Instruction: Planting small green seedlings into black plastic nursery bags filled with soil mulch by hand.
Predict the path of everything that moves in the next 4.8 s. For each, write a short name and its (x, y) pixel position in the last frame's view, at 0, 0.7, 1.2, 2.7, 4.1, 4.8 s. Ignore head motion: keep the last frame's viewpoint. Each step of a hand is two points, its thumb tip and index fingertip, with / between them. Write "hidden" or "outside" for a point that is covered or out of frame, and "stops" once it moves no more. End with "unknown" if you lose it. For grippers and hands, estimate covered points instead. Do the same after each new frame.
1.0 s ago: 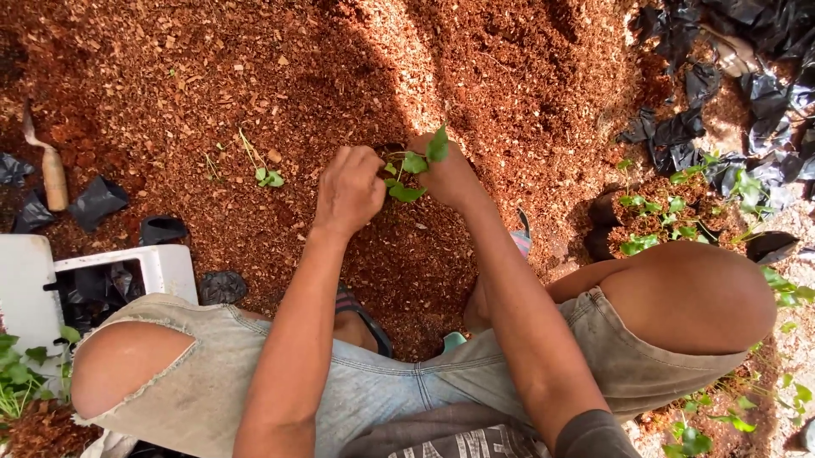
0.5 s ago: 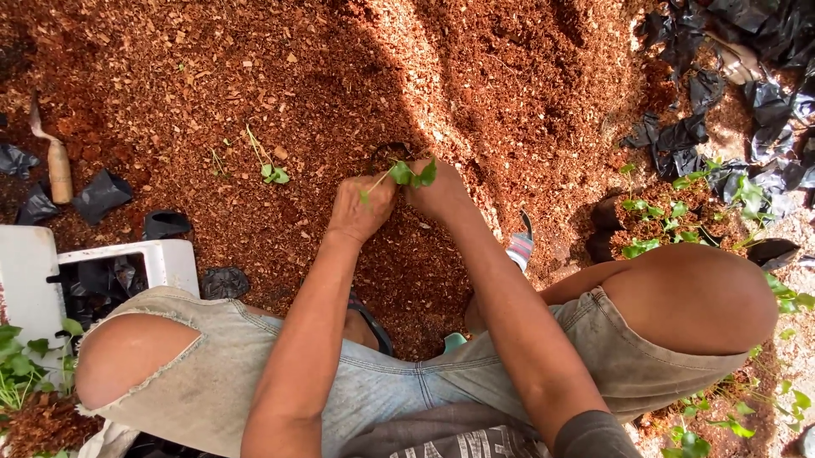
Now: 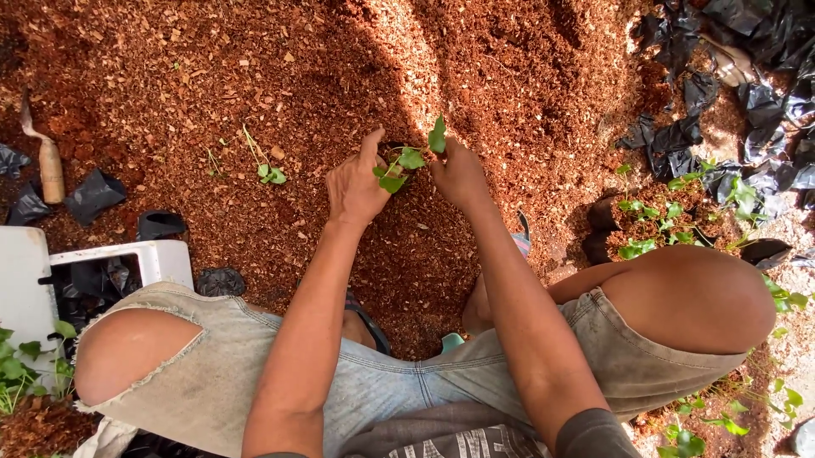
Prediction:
small green seedling: (409, 160) (388, 145) (414, 161) (403, 139) (393, 192) (385, 182)
left hand: (393, 168)/(379, 139) (383, 160)/(385, 157) (399, 162)/(397, 162) (408, 163)/(396, 154) (388, 167)/(391, 147) (392, 168)/(387, 149)
right hand: (434, 163)/(436, 154) (424, 165)/(424, 156) (415, 169)/(412, 156) (420, 209)/(421, 192) (416, 168)/(404, 152) (409, 172)/(405, 158)

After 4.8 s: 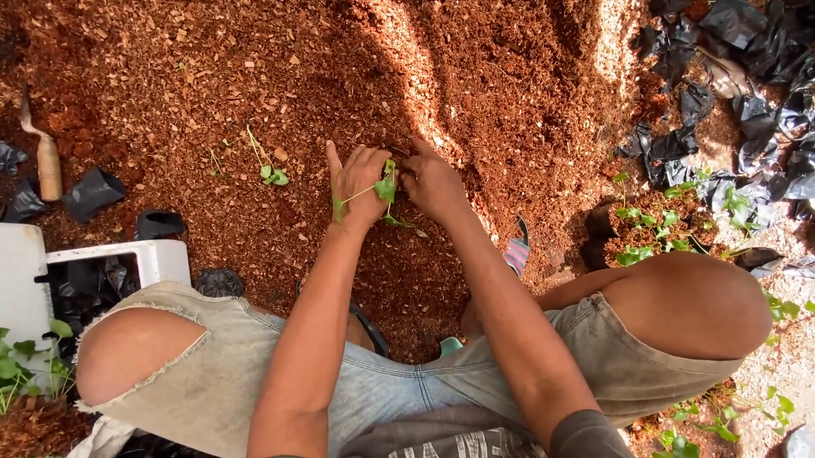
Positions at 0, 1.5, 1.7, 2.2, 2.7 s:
small green seedling: (386, 190) (391, 172) (380, 171) (384, 168) (390, 186)
left hand: (393, 175)/(387, 157) (391, 168)/(388, 162) (390, 164)/(387, 165) (393, 159)/(384, 166) (389, 182)/(370, 146)
right hand: (410, 180)/(406, 166) (429, 216)/(423, 205) (433, 192)/(429, 186) (424, 158)/(416, 147) (426, 165)/(418, 145)

